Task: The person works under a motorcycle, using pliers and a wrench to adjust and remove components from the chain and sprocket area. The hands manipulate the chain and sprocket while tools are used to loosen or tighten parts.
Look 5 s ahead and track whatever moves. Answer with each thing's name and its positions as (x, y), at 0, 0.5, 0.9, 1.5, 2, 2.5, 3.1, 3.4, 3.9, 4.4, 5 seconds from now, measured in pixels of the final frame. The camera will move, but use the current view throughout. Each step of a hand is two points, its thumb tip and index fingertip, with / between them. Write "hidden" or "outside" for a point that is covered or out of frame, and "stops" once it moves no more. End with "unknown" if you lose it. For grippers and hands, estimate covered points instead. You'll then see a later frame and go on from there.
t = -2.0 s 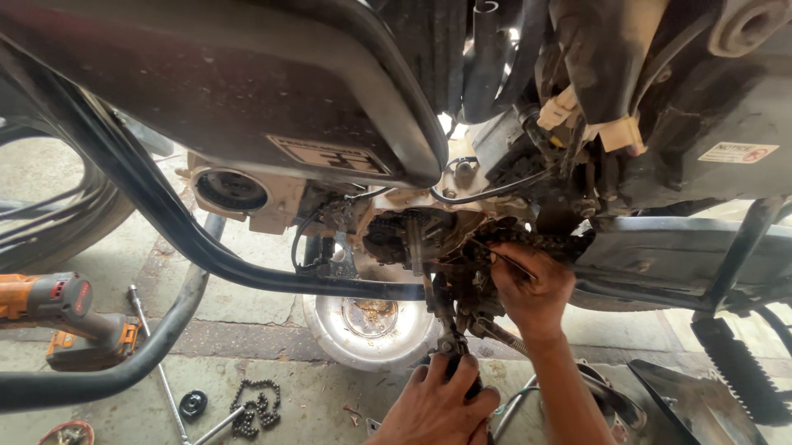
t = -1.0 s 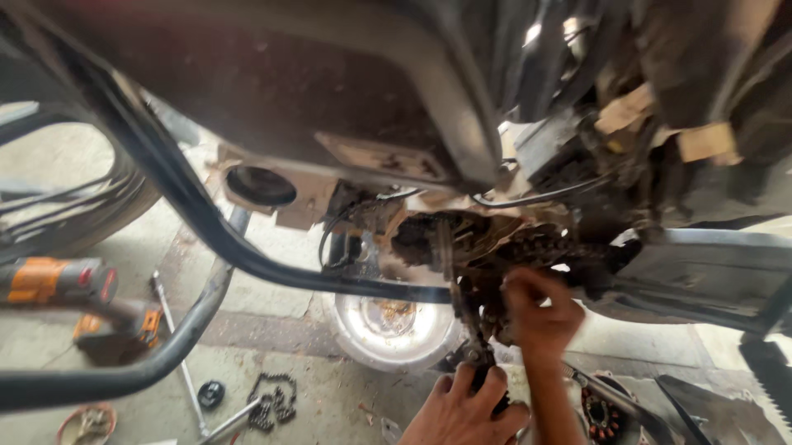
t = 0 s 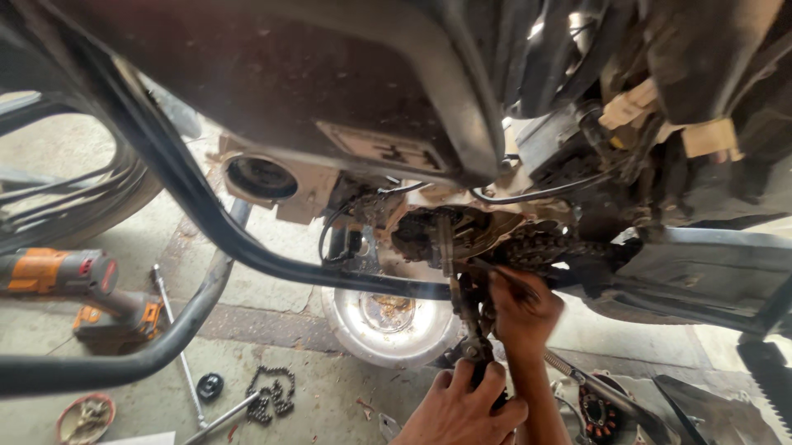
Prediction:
flat metal scraper blade: (501, 277) (515, 298) (494, 285) (486, 279) (483, 274) (494, 278) (506, 276) (505, 271) (493, 281) hidden hidden
left hand: (518, 427)/(503, 410) (518, 432)/(506, 411) (518, 432)/(512, 406) (520, 431)/(511, 412) (533, 440)/(514, 413) (519, 423)/(505, 413) (523, 426)/(507, 415) (531, 440)/(507, 418) outside/(521, 415) (518, 434)/(507, 400) (470, 253)/(471, 256)
right hand: (496, 276)/(500, 271) (517, 296)/(519, 286) (505, 294)/(508, 282) (493, 290)/(501, 291) (489, 280)/(498, 287) (499, 289)/(502, 289) (512, 288)/(517, 277) (513, 283)/(516, 275) (494, 282)/(502, 283) (490, 270)/(495, 263) (493, 274)/(496, 267)

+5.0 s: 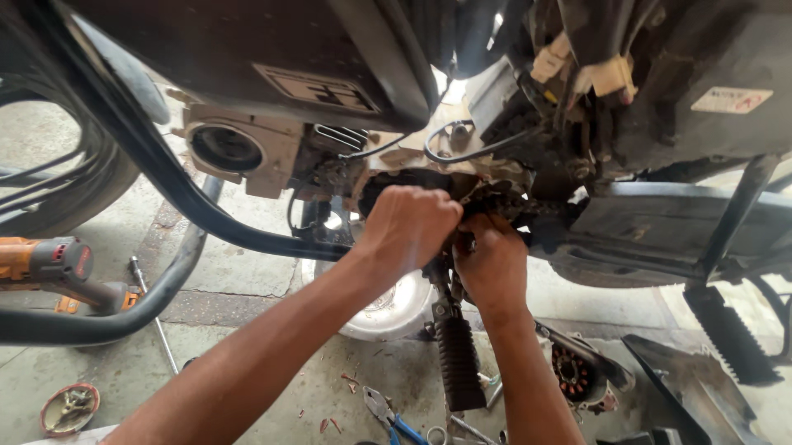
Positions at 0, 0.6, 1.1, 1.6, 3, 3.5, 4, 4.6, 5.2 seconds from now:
blue-handled pliers: (391, 419) (391, 419) (391, 419) (387, 424) (484, 242) (530, 256) (491, 260) (498, 255) (384, 413)
left hand: (439, 216)/(439, 219) (424, 217)/(423, 231) (429, 202)/(432, 221) (428, 205)/(435, 218) (426, 211)/(433, 213) (421, 198)/(428, 210) (420, 205)/(426, 213) (416, 212)/(434, 203) (402, 317)/(421, 307)
right hand: (462, 236)/(464, 228) (454, 231)/(469, 220) outside/(425, 395) (392, 437)/(391, 412) (465, 271)/(490, 254) (479, 261)/(512, 251) (468, 283)/(494, 268) (478, 284)/(501, 267) (445, 387)/(454, 368)

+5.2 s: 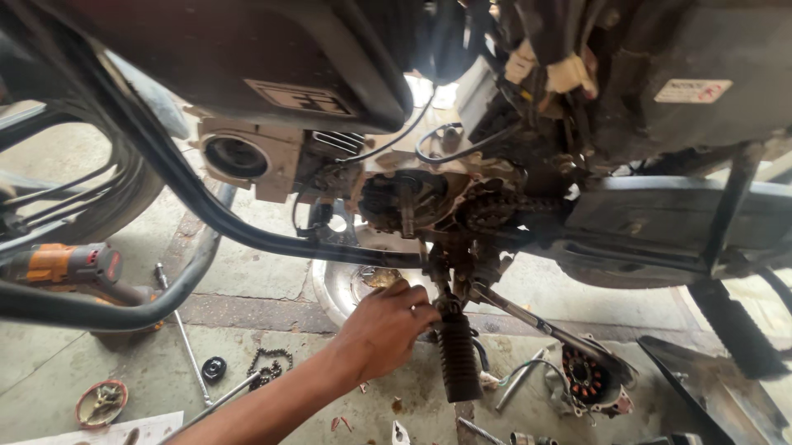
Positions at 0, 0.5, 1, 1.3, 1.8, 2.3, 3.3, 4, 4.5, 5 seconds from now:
flat metal scraper blade: hidden hidden (431, 357) (457, 338) (467, 227) (471, 230) (467, 244) hidden hidden hidden
left hand: (413, 330)/(432, 320) (437, 326)/(444, 319) (387, 232)/(383, 244) (380, 241)/(382, 246) (391, 269)/(380, 248) (368, 270)/(368, 258) (369, 275)/(371, 258) (368, 269)/(372, 251) stops
right hand: (459, 401)/(468, 381) (463, 349)/(465, 332) (451, 378)/(446, 356) (466, 355)/(459, 339) (475, 240)/(483, 236) (477, 238)/(491, 244) (479, 245)/(493, 255) (482, 250)/(489, 238) (479, 252)/(484, 226) (475, 250)/(485, 227)

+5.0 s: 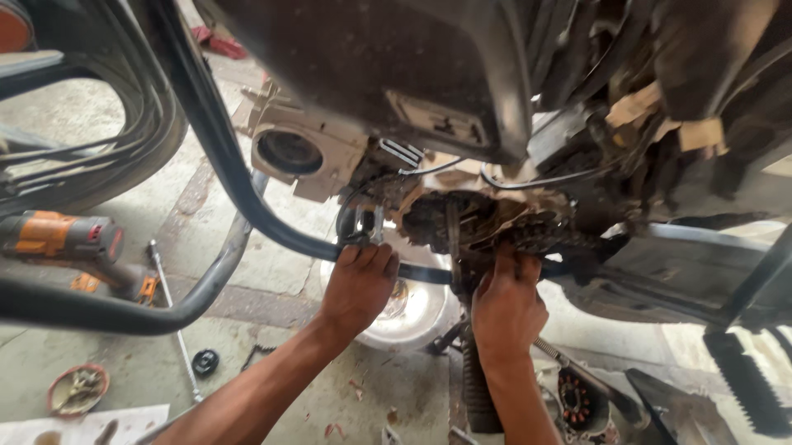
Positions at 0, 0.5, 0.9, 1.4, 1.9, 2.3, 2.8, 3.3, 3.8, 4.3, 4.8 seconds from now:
flat metal scraper blade: hidden hidden (485, 258) (506, 280) (528, 259) (519, 253) (512, 250) (497, 264) (506, 259) (499, 257) (499, 256)
right hand: (492, 269)/(504, 247) (493, 264)/(499, 253) (491, 272)/(498, 258) (521, 288)/(525, 281) (524, 256)/(525, 247) (524, 255)/(525, 243) (513, 252)/(518, 244) (499, 259)/(505, 255) (505, 261)/(509, 252) (497, 258)/(501, 251) (497, 259)/(501, 251)

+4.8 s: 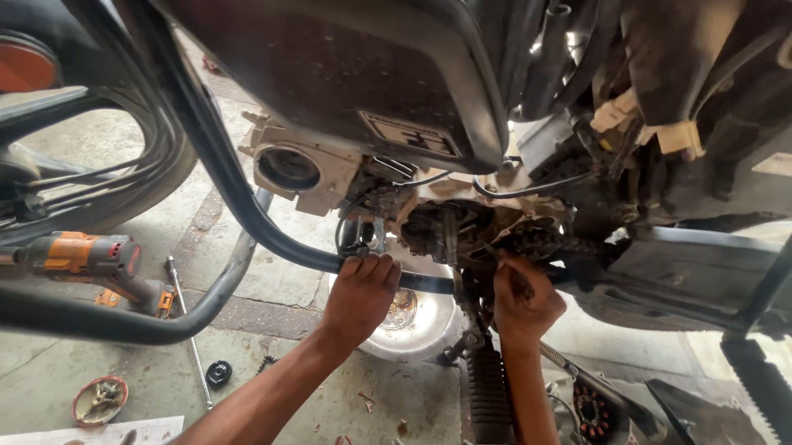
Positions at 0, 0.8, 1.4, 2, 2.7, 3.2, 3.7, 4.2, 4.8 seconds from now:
flat metal scraper blade: (505, 263) (502, 279) (502, 274) (498, 274) (500, 277) (521, 268) (509, 262) (508, 264) (510, 281)
right hand: (503, 267)/(507, 259) (497, 274)/(501, 267) (497, 273)/(503, 272) (497, 274)/(503, 271) (498, 280)/(503, 272) (521, 278)/(523, 269) (515, 274)/(514, 263) (506, 272)/(503, 264) (497, 268)/(494, 257)

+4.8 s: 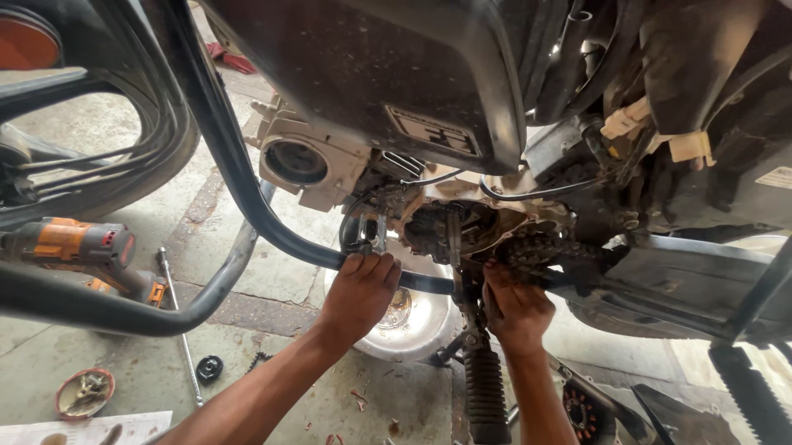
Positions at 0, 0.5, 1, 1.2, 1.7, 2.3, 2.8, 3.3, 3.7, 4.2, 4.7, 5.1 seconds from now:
flat metal scraper blade: (505, 280) (506, 294) (507, 356) (483, 342) (478, 252) (479, 249) (483, 243) (491, 244) (490, 240) (481, 246) (483, 242) (491, 239)
left hand: (388, 281)/(394, 264) (389, 277)/(391, 266) (466, 343)/(471, 344) (451, 338)/(450, 335) (481, 377)/(445, 348) (476, 374)/(453, 419) (473, 374)/(447, 417) (475, 375)/(440, 411) (474, 373)/(444, 398) (468, 376)/(442, 398) (470, 376)/(439, 397) (471, 374)/(445, 388)
right hand: (494, 267)/(491, 256) (504, 299)/(509, 284) (501, 361)/(493, 346) (491, 359)/(486, 353) (476, 267)/(461, 266) (478, 253)/(470, 272) (481, 250)/(469, 265) (488, 248)/(479, 264) (490, 245)/(478, 260) (479, 255)/(466, 269) (479, 250)/(470, 266) (490, 241)/(478, 260)

